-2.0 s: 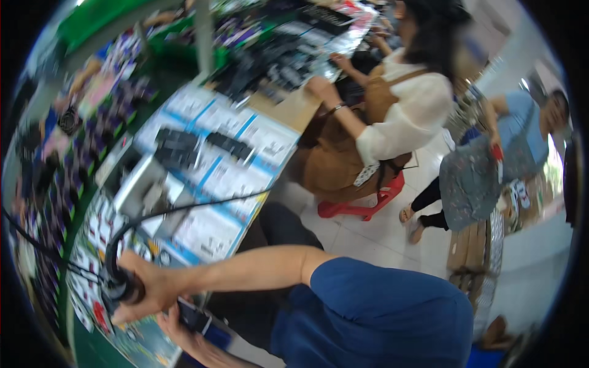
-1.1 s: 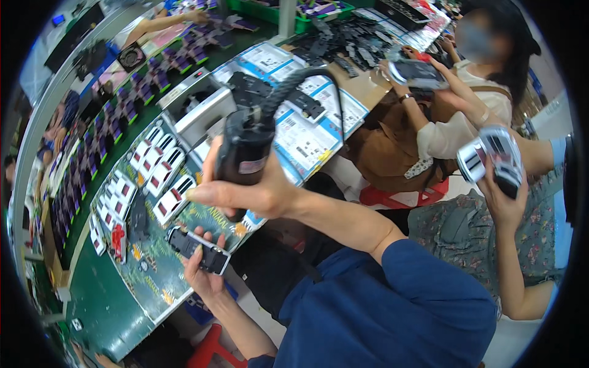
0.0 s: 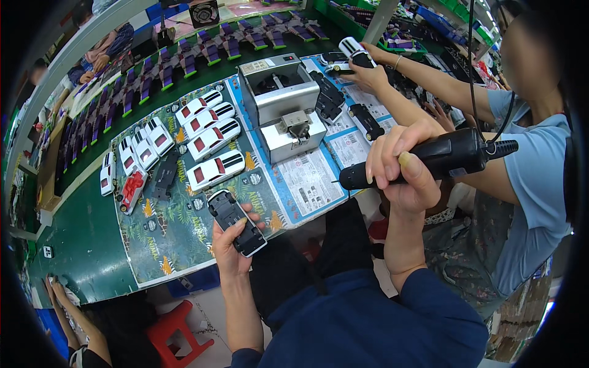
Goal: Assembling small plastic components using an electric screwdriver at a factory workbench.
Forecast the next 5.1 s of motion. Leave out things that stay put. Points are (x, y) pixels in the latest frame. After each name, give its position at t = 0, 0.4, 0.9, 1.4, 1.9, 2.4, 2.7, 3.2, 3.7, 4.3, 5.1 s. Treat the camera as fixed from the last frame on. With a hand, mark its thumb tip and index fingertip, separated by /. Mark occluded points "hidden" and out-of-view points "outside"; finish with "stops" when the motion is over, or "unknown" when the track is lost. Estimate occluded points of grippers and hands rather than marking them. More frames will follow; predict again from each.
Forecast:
black electric screwdriver: (423, 158) (426, 162) (416, 172) (359, 99) (320, 114) (322, 185) (312, 187) (303, 196) (403, 215) (421, 179) (486, 163)
white toy car with black underside: (237, 223) (235, 220) (237, 220) (254, 198) (259, 200) (254, 206) (250, 207) (259, 207) (265, 242) (151, 239) (73, 260)
left hand: (243, 224)/(234, 201) (241, 221)/(235, 200) (239, 221)/(235, 200) (270, 207)/(255, 182) (266, 207)/(252, 182) (265, 198)/(254, 177) (266, 197)/(257, 178) (255, 184)/(261, 172) (271, 211)/(257, 193) (163, 254)/(139, 219) (374, 134)/(352, 123)
right hand: (406, 161)/(404, 150) (417, 165)/(413, 150) (393, 174)/(395, 162) (324, 80)/(334, 82) (296, 94)/(305, 100) (329, 174)/(302, 171) (300, 190)/(297, 186) (264, 194)/(276, 183) (407, 237)/(391, 214) (443, 188)/(425, 169) (482, 191)/(481, 162)

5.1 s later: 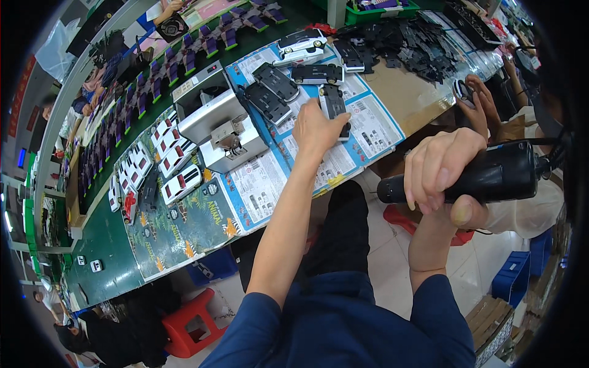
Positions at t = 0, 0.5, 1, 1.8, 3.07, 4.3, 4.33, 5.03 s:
black electric screwdriver: (465, 178) (264, 124) (208, 121) (186, 185) (204, 179) (203, 137) (209, 147) (200, 210)
white toy car with black underside: (334, 110) (202, 226) (189, 222) (195, 227) (211, 228) (193, 218) stops
left hand: (347, 120)/(321, 110) (225, 201)/(233, 196) (223, 202)/(229, 199) (227, 201)/(230, 191) (213, 203)/(217, 189) (227, 206)/(223, 186) (227, 204)/(224, 184) (222, 200)/(218, 185)
right hand: (451, 229)/(452, 177) (233, 123)/(237, 110) (178, 124)/(186, 120) (169, 175)/(174, 174) (159, 212)/(170, 192) (181, 120)/(186, 129) (194, 123)/(190, 133) (183, 228)/(192, 214)

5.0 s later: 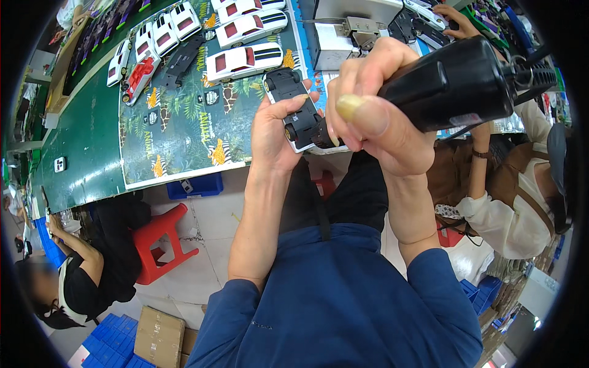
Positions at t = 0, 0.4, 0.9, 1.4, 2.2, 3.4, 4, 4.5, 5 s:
black electric screwdriver: (419, 97) (440, 94) (431, 81) (419, 44) (467, 72) (539, 125) (544, 134) (549, 141) (554, 166)
white toy car with black underside: (295, 109) (300, 101) (271, 130) (357, 104) (402, 109) (518, 124) (526, 134) (533, 141) (537, 168)
bunch of red plastic parts: outside outside outside outside outside outside (464, 5) (478, 1) (526, 70)
left hand: (302, 100)/(297, 80) (302, 89)/(306, 75) (269, 111)/(278, 84) (357, 118)/(331, 58) (366, 161)/(343, 166) outside (434, 15)/(427, 5) (441, 6)/outside (504, 78)/(502, 70)
right hand: (341, 108)/(362, 92) (341, 115)/(371, 97) (379, 103)/(380, 110) (390, 50)/(390, 29) (442, 65)/(446, 58) (526, 119)/(522, 113) (531, 128)/(531, 123) (538, 136)/(537, 129) (541, 164)/(544, 153)

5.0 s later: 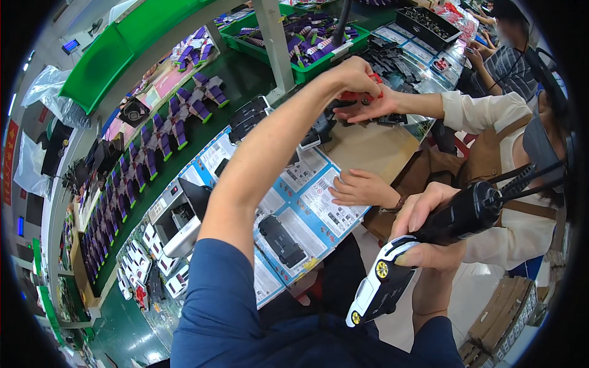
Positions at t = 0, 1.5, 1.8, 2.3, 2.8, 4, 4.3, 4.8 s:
black electric screwdriver: (451, 219) (432, 250) (432, 255) (430, 240) (421, 252) (276, 341) outside outside
white toy car with black underside: (382, 282) (383, 312) (386, 315) (388, 302) (385, 310) (213, 314) (211, 321) (209, 323)
bunch of red plastic parts: (361, 90) (397, 103) (401, 102) (424, 74) (401, 106) (316, 282) stops
left hand: (376, 95)/(370, 88) (385, 109)/(377, 92) (393, 98)/(388, 96) (420, 69)/(413, 68) (381, 95)/(390, 92) (204, 311)/(213, 286) (195, 314)/(206, 301) (185, 313)/(201, 303)
right hand: (399, 263)/(417, 224) (381, 291)/(400, 259) (389, 297)/(397, 270) (383, 286)/(394, 257) (380, 298)/(389, 268) (278, 339)/(257, 326) outside outside

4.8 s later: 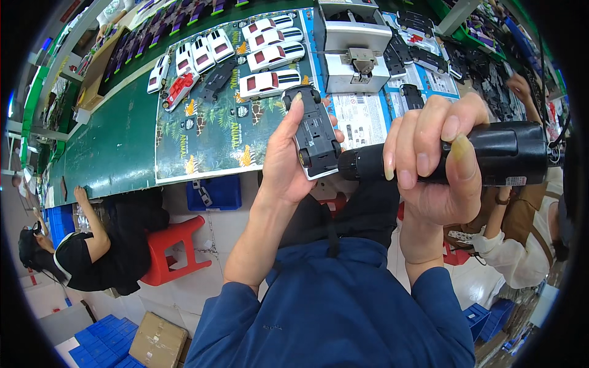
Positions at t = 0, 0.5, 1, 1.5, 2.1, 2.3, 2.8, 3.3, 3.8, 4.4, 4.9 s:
black electric screwdriver: (446, 156) (427, 147) (439, 102) (426, 90) (427, 94) (420, 89) (409, 92) (406, 97) (446, 124) (506, 178) (537, 191)
white toy car with black underside: (312, 132) (449, 122) (379, 149) (541, 133) (422, 80) (345, 106) (447, 94) (316, 126) (166, 139) (129, 147) (129, 147)
white toy car with black underside: (411, 98) (411, 98) (411, 98) (411, 98) (411, 98) (411, 98) (411, 98) (411, 98) (411, 98) (411, 98) (408, 116)
left hand: (292, 99)/(324, 102) (300, 107)/(344, 108) (252, 109)/(301, 113) (341, 110)/(338, 102) (350, 166)/(320, 166) (345, 171)/(319, 173) (333, 161)/(319, 165) (325, 166)/(336, 165) (173, 159)/(166, 135) (244, 99)/(243, 96) (417, 118)/(394, 93)
right hand: (467, 156)/(452, 125) (361, 176)/(387, 171) (399, 107)/(404, 107) (390, 83)/(397, 74) (392, 85)/(392, 74) (383, 84)/(381, 68) (371, 89)/(373, 73) (371, 93)/(372, 76) (442, 126)/(425, 87) (503, 212)/(500, 163) (526, 219)/(514, 186)

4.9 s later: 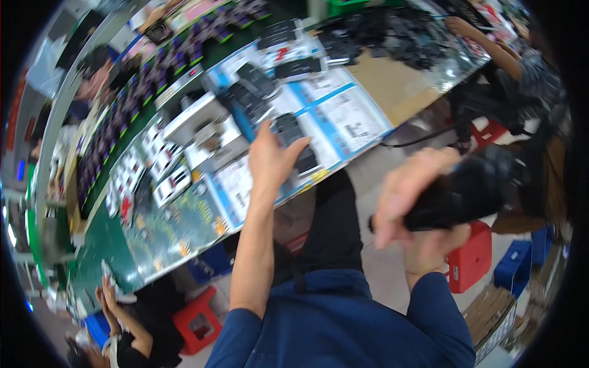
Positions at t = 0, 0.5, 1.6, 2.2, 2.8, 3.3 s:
black electric screwdriver: (451, 195) (372, 168) (164, 117) (159, 182) (170, 184) (165, 189)
white toy car with black underside: (296, 144) (254, 188) (214, 215) (219, 219) stops
left hand: (306, 141)/(273, 130) (254, 178)/(246, 159) (210, 205)/(216, 195) (216, 205)/(219, 194) (222, 208)/(224, 199) (215, 204)/(220, 195)
right hand: (419, 267)/(385, 215) (318, 221)/(311, 178) (140, 132)/(151, 129) (142, 184)/(154, 177) (151, 210)/(160, 200) (149, 200)/(159, 190)

